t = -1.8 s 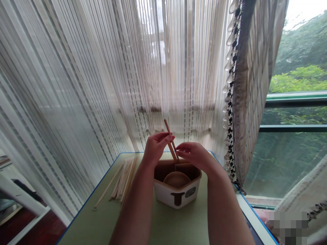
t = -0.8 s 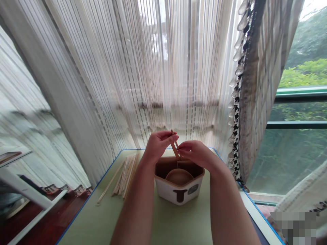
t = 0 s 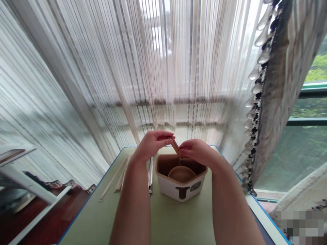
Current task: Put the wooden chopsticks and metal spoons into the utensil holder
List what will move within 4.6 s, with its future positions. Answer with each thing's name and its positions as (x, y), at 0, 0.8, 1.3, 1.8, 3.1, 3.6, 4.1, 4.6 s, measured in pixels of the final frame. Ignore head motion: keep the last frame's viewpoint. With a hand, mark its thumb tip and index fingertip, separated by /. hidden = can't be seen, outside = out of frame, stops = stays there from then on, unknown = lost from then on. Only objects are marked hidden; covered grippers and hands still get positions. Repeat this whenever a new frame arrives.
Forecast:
brown wooden chopstick: (176, 148) (184, 145) (183, 145) (184, 145) hidden hidden hidden hidden
left hand: (173, 141)/(174, 135) (184, 139)/(182, 132) (185, 142)/(185, 136) (180, 145)/(179, 137) (119, 177)/(121, 173) (117, 180)/(119, 177) stops
right hand: (181, 151)/(180, 153) (184, 151)/(183, 153) (182, 151)/(181, 151) (187, 152)/(184, 149) (129, 199)/(131, 198) (125, 206)/(131, 203) (131, 200)/(136, 197) (133, 198)/(136, 196)

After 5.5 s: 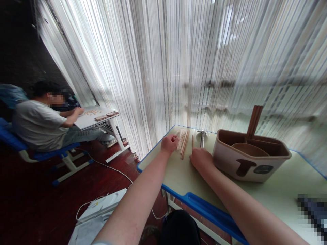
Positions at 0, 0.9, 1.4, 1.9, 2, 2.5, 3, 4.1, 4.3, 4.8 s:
brown wooden chopstick: (193, 144) (191, 145) (185, 140) (182, 140) (182, 140) (181, 137) (182, 135) (219, 111) (237, 111) (271, 115)
left hand: (177, 138)/(178, 138) (177, 138)/(177, 139) (179, 136)/(179, 136) (180, 136)/(180, 135) (180, 136)/(179, 134) (181, 132)/(180, 130) (181, 132)/(181, 131) (222, 101)/(217, 99) (238, 99)/(234, 97) (266, 94)/(258, 95)
right hand: (194, 155)/(194, 156) (193, 153)/(194, 153) (190, 148)/(189, 147) (186, 148)/(185, 147) (186, 148)/(185, 147) (187, 147)/(185, 148) (186, 145)/(184, 147) (220, 119)/(216, 123) (240, 121)/(236, 125) (278, 124)/(271, 127)

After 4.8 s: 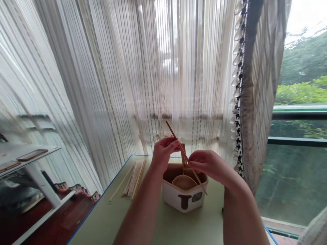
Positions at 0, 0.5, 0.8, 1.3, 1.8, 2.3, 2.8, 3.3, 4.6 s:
brown wooden chopstick: (186, 157) (189, 150) (186, 143) (185, 145) (184, 145) (191, 147) (192, 148) (193, 150) (189, 154)
left hand: (179, 141)/(178, 139) (187, 144)/(186, 140) (186, 143)/(183, 138) (186, 144)/(185, 139) (186, 143)/(184, 139) (191, 147)/(190, 142) (193, 147)/(189, 142) (195, 149)/(192, 144) (186, 144)/(183, 137)
right hand: (191, 164)/(189, 166) (194, 161)/(192, 162) (192, 156)/(191, 158) (189, 158)/(187, 159) (189, 160)/(187, 160) (193, 158)/(191, 156) (206, 158)/(201, 154) (194, 158)/(190, 157) (188, 158)/(188, 158)

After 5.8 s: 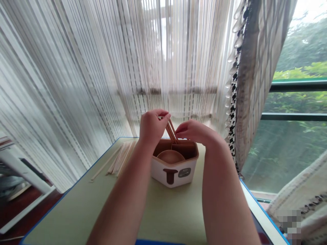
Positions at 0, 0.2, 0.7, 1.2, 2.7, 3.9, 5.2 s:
brown wooden chopstick: hidden hidden hidden hidden (122, 163) (116, 164) (113, 173)
left hand: (171, 115)/(170, 114) (171, 116)/(169, 116) (170, 119)/(169, 113) (134, 134)/(135, 132) (110, 156)/(114, 157) (117, 155)/(118, 156) (111, 153)/(115, 151)
right hand: (177, 136)/(175, 136) (176, 137)/(175, 137) (175, 137)/(175, 137) (181, 139)/(183, 136) (122, 180)/(124, 178) (119, 177)/(118, 178) (112, 180)/(112, 184)

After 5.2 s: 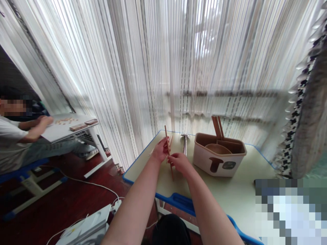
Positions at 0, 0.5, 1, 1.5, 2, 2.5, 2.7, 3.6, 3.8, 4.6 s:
brown wooden chopstick: (169, 152) (173, 152) (183, 152) (209, 148) (234, 148) (241, 119) (244, 105) (237, 109) (234, 112) (231, 118)
left hand: (168, 138)/(168, 137) (172, 141)/(171, 139) (181, 135)/(181, 134) (211, 130)/(210, 128) (239, 124)/(234, 122) (241, 99)/(233, 99) (249, 85)/(240, 86) (246, 98)/(240, 97) (241, 102)/(236, 101) (234, 104)/(230, 103)
right hand: (169, 157)/(168, 160) (175, 155)/(172, 155) (182, 155)/(181, 156) (207, 153)/(205, 154) (232, 151)/(228, 152) (242, 126)/(237, 127) (243, 115)/(237, 114) (236, 120)/(231, 119) (234, 122)/(230, 123) (232, 125)/(228, 125)

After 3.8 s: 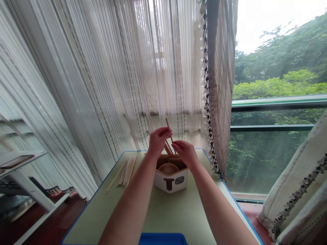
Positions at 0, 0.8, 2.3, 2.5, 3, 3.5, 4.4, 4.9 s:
brown wooden chopstick: (171, 137) (171, 142) (169, 148) (169, 148) (168, 147) hidden hidden hidden
left hand: (172, 132)/(170, 128) (168, 132)/(168, 129) (167, 143)/(166, 136) (165, 144)/(165, 139) (164, 146)/(165, 141) (136, 147)/(138, 143) (114, 174)/(117, 174) (115, 175)/(118, 176)
right hand: (173, 145)/(172, 145) (173, 147)/(171, 146) (172, 150)/(171, 150) (172, 150)/(171, 150) (171, 151)/(170, 148) (150, 157)/(149, 149) (123, 199)/(123, 200) (125, 198)/(129, 196)

